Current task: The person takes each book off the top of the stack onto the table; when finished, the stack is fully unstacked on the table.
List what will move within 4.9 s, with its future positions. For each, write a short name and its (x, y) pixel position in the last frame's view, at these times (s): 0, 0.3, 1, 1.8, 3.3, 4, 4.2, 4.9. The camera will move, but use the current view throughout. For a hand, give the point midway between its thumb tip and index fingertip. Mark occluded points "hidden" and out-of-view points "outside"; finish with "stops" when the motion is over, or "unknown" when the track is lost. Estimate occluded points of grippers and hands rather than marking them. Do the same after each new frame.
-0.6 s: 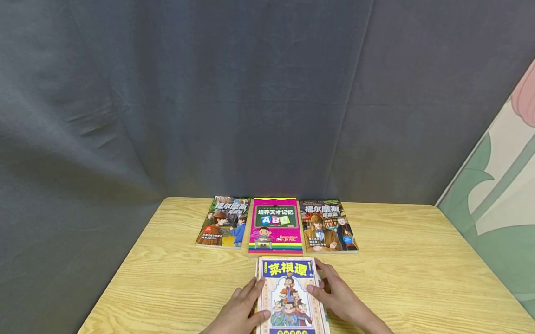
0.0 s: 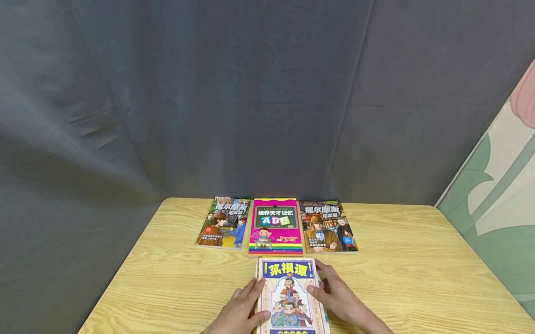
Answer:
cream book with blue title and cartoon sages: (290, 298) (295, 298) (297, 295) (301, 294) (357, 262) (388, 248) (389, 246) (379, 225)
right hand: (315, 271) (318, 270) (320, 275) (326, 274) (381, 235) (409, 223) (406, 221) (395, 201)

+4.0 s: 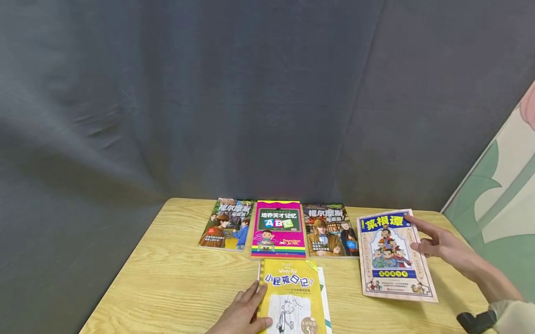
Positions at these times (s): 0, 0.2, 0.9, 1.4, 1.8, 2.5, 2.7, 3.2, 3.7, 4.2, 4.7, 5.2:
cream book with blue title and cartoon sages: (394, 253) (394, 251) (385, 230) (376, 224) (377, 222) (382, 223) (382, 226) stops
yellow Wimpy Kid book: (291, 301) (291, 301) (291, 301) (291, 301) (291, 301) (291, 301) (291, 301) (291, 301) (291, 301) (302, 305) (310, 305) (321, 305)
left hand: (276, 301) (276, 301) (277, 301) (278, 302) (280, 304) (290, 306) stops
right hand: (415, 229) (412, 227) (401, 206) (390, 201) (389, 198) (392, 202) (393, 207) (401, 208) (351, 260) (331, 285) (337, 286) (346, 288)

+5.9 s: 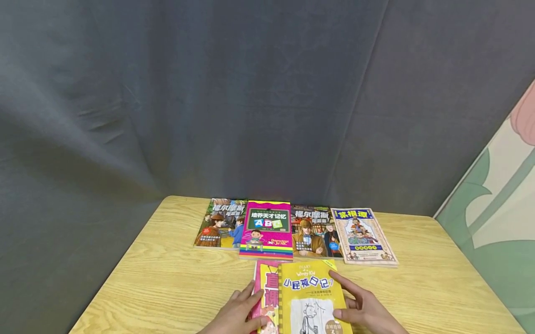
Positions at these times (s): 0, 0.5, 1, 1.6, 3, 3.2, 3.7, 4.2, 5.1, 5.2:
yellow Wimpy Kid book: (313, 302) (318, 304) (353, 299) (368, 303) stops
pink book with yellow TV title panel: (267, 300) (267, 300) (267, 300) (267, 300) (267, 300) (267, 300) (267, 300) (287, 297) (295, 293) (295, 294)
left hand: (273, 306) (273, 307) (273, 306) (273, 306) (272, 307) (273, 307) (273, 306) (273, 311) (282, 289) (283, 290)
right hand: (338, 290) (343, 294) (378, 283) (390, 286) (339, 286) (325, 290) (316, 290) (314, 294) stops

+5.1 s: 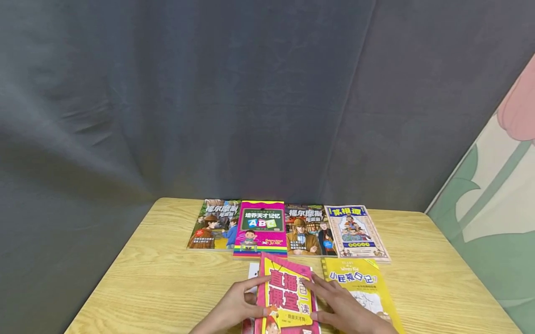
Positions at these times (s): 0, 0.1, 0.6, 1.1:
pink book with yellow TV title panel: (286, 300) (285, 300) (267, 296) (197, 295)
left hand: (276, 289) (277, 290) (255, 281) (183, 273)

